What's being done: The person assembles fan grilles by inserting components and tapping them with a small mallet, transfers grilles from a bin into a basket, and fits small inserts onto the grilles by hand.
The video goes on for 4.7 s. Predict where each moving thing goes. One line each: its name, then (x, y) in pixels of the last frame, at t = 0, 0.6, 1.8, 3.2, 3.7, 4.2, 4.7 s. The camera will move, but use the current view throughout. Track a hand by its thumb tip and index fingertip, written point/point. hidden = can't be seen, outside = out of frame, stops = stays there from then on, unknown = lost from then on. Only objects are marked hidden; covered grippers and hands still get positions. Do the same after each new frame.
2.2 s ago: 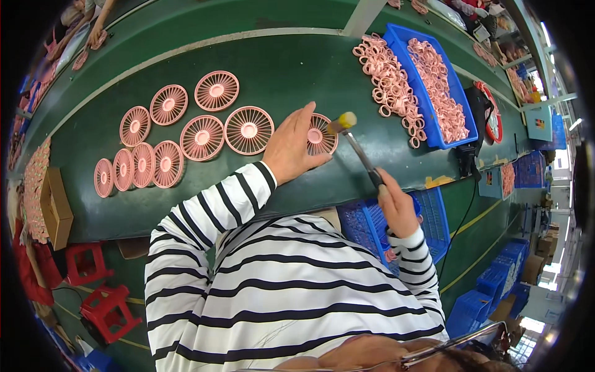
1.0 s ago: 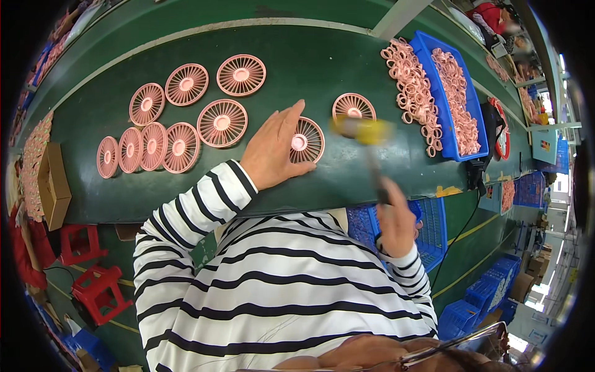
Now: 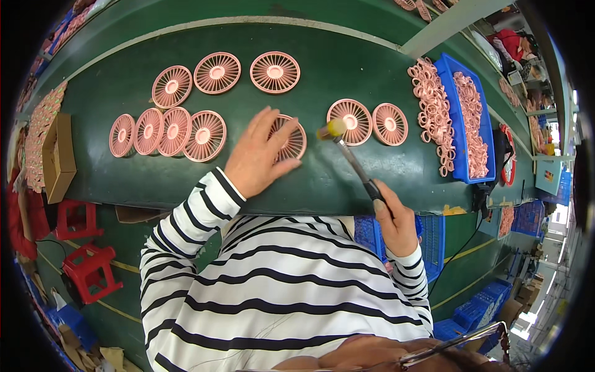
small yellow-headed mallet: (353, 162) (370, 150) (366, 148) (366, 148) (366, 148) (364, 144) (338, 181)
pink fan grille: (283, 139) (291, 152) (255, 141) (279, 150) (296, 185) (286, 158) (289, 157)
small pink ring insert: hidden hidden (304, 145) (283, 152) hidden hidden hidden
left hand: (290, 159)/(292, 121) (298, 180)/(297, 124) (263, 144)/(256, 134) (266, 158)/(267, 149) (299, 188)/(303, 159) (282, 175)/(299, 162) (297, 178)/(285, 132)
right hand: (378, 206)/(376, 184) (386, 194)/(387, 170) (307, 145)/(319, 143) (281, 165)/(286, 158) (303, 196)/(293, 177) (371, 165)/(380, 149) (357, 210)/(353, 185)

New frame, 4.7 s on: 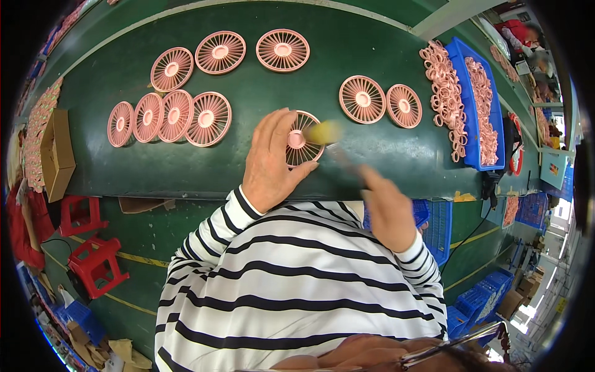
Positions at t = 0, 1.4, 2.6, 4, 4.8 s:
small yellow-headed mallet: (350, 164) (311, 163) (320, 157) (284, 175) (273, 147)
pink fan grille: (297, 139) (306, 130) (355, 80) stops
pink fan grille: (206, 119) hidden (207, 120) (272, 81) (272, 81)
pink fan grille: (175, 115) (175, 115) (175, 115) (173, 116) (228, 136)
pink fan grille: (283, 50) (284, 51) (299, 115) stops
left hand: (306, 161)/(293, 113) (289, 72)/(274, 19) (253, 151)/(234, 100) (210, 128)/(185, 112) (248, 153)/(214, 110)
right hand: (369, 193)/(365, 168) (337, 184)/(331, 163) (343, 181)/(337, 158) (318, 186)/(309, 166) (305, 168)/(294, 143)

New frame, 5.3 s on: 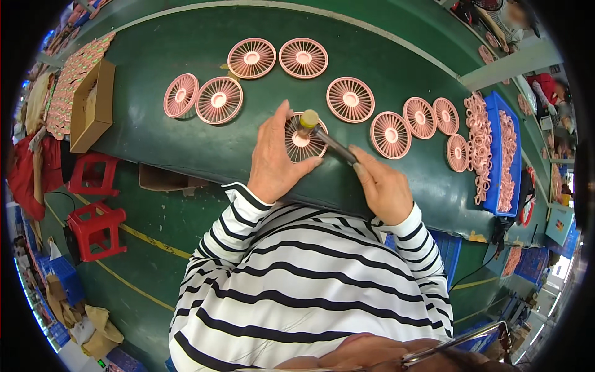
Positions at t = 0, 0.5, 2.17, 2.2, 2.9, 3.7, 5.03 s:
small yellow-headed mallet: (337, 147) (305, 187) (360, 130) (347, 135) (370, 130) (363, 128) (334, 146)
pink fan grille: (302, 138) (360, 102) stops
pink fan grille: (251, 59) (251, 59) (251, 59) (251, 59) (251, 59) (250, 60) (294, 125)
pink fan grille: (303, 58) (303, 58) (295, 130) (297, 130) (285, 119) (331, 57) (331, 57)
left hand: (313, 161)/(285, 103) (294, 85)/(277, 36) (304, 153)/(281, 91) (306, 153)/(283, 91) (268, 114)/(282, 107) (272, 74)/(246, 30) (267, 122)/(242, 81)
right hand: (360, 171)/(357, 150) (336, 201)/(329, 183) (365, 166)/(362, 140) (358, 167)/(355, 144) (381, 146)/(363, 137) (367, 160)/(360, 142) (353, 170)/(348, 149)

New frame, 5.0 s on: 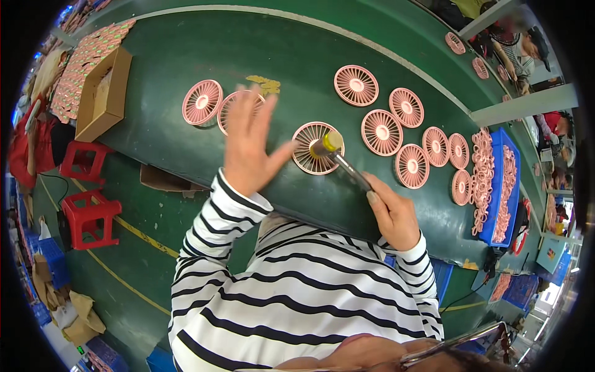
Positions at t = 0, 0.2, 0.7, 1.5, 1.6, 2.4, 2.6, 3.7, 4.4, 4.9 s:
small yellow-headed mallet: (352, 172) (329, 187) (321, 166) (310, 168) (327, 147) (307, 170) (322, 158) (415, 172) (427, 62) (417, 75)
pink fan grille: (461, 187) (461, 187) (461, 187) (461, 187) (461, 187) (461, 187) (461, 187) (449, 174) (462, 119) (442, 84)
pink fan grille: (242, 112) (251, 120) (279, 146) (290, 126) (291, 97) (292, 87) (292, 87) (292, 87) (292, 87) (367, 45)
pink fan grille: (202, 102) (202, 102) (202, 102) (218, 109) (246, 127) (278, 159) (275, 160) (317, 100) (365, 7) (365, 7)
pink fan grille: (318, 148) (318, 146) (341, 116) stops
pink fan grille: (412, 166) (412, 166) (412, 166) (412, 166) (412, 166) (412, 166) (412, 166) (404, 166) (410, 56) (407, 45)
left hand: (290, 141)/(272, 97) (274, 140)/(264, 106) (295, 161)/(265, 108) (238, 121)/(221, 93) (263, 142)/(251, 108) (293, 178)/(255, 119) (289, 177)/(247, 118) (307, 158)/(303, 95) (375, 58)/(378, 31) (369, 88)/(373, 57)
right hand: (368, 197)/(366, 176) (352, 204)/(349, 185) (348, 190)/(345, 168) (336, 183)/(332, 168) (351, 168)/(349, 154) (333, 191)/(329, 170) (340, 193)/(340, 166) (414, 191)/(426, 194) (428, 78)/(438, 80) (417, 87)/(426, 91)

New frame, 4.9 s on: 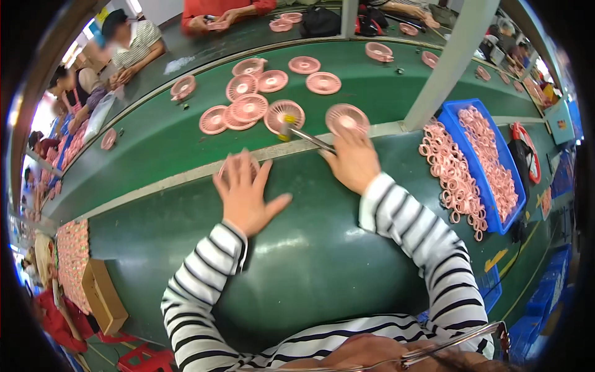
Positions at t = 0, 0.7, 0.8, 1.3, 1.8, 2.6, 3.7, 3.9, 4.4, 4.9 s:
small yellow-headed mallet: (314, 140) (320, 183) (330, 196) (379, 232) stops
pink fan grille: (239, 171) (235, 120) (242, 119) hidden hidden hidden hidden hidden hidden hidden
small blue plastic basket: hidden (449, 278) (449, 278) (449, 278) (449, 278) (436, 265) (453, 261) (455, 269) (450, 266) (441, 260)
large blue plastic bin: (485, 284) (485, 284) (485, 284) (485, 284) (461, 286) (444, 275) (444, 275) (444, 275) (444, 275) (453, 285)
left hand: (279, 197)/(261, 163) (251, 124)/(251, 117) (265, 130)/(264, 122) (311, 199)/(314, 184) (389, 276)/(397, 270) (467, 284)/(469, 287) (437, 274)/(443, 249) (445, 279)/(447, 254) (443, 268)/(441, 252) (421, 275)/(424, 265)
right hand: (323, 152)/(336, 146) (336, 196)/(347, 186) (347, 207)/(357, 196) (392, 310)/(395, 307) (419, 300)/(429, 296) (404, 272)/(401, 278) (431, 285)/(428, 285) (436, 288)/(433, 288) (463, 319)/(470, 323) (470, 321)/(468, 324)

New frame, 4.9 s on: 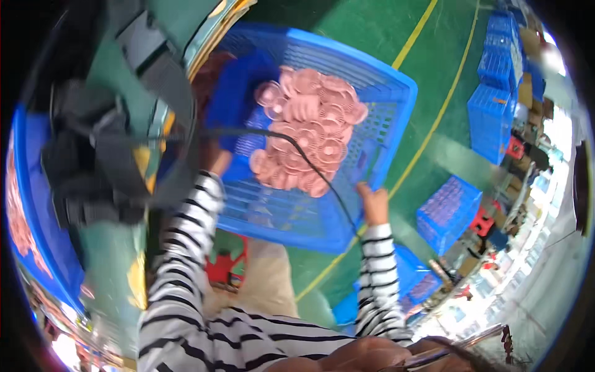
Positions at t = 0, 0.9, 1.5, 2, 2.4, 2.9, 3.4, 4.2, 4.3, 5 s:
small blue plastic basket: (244, 113) (261, 135) (304, 148) (340, 172) (377, 160) (373, 145) (350, 177) (185, 194) outside hidden
large blue plastic bin: (293, 135) (274, 119) (252, 126) stops
left hand: (234, 152)/(230, 132) (227, 156)/(227, 144) (240, 183)/(246, 163) (246, 203)/(249, 172) (172, 228)/(169, 211) (193, 233)/(213, 201) (87, 157)/(117, 130) (90, 348)/(94, 305) unknown
right hand: (362, 187)/(361, 190) (367, 165)/(375, 162) (318, 200)/(317, 188) (347, 224)/(349, 208) (383, 241)/(393, 223) (403, 244)/(405, 220) (384, 257)/(390, 230) (375, 360)/(400, 325) outside unknown

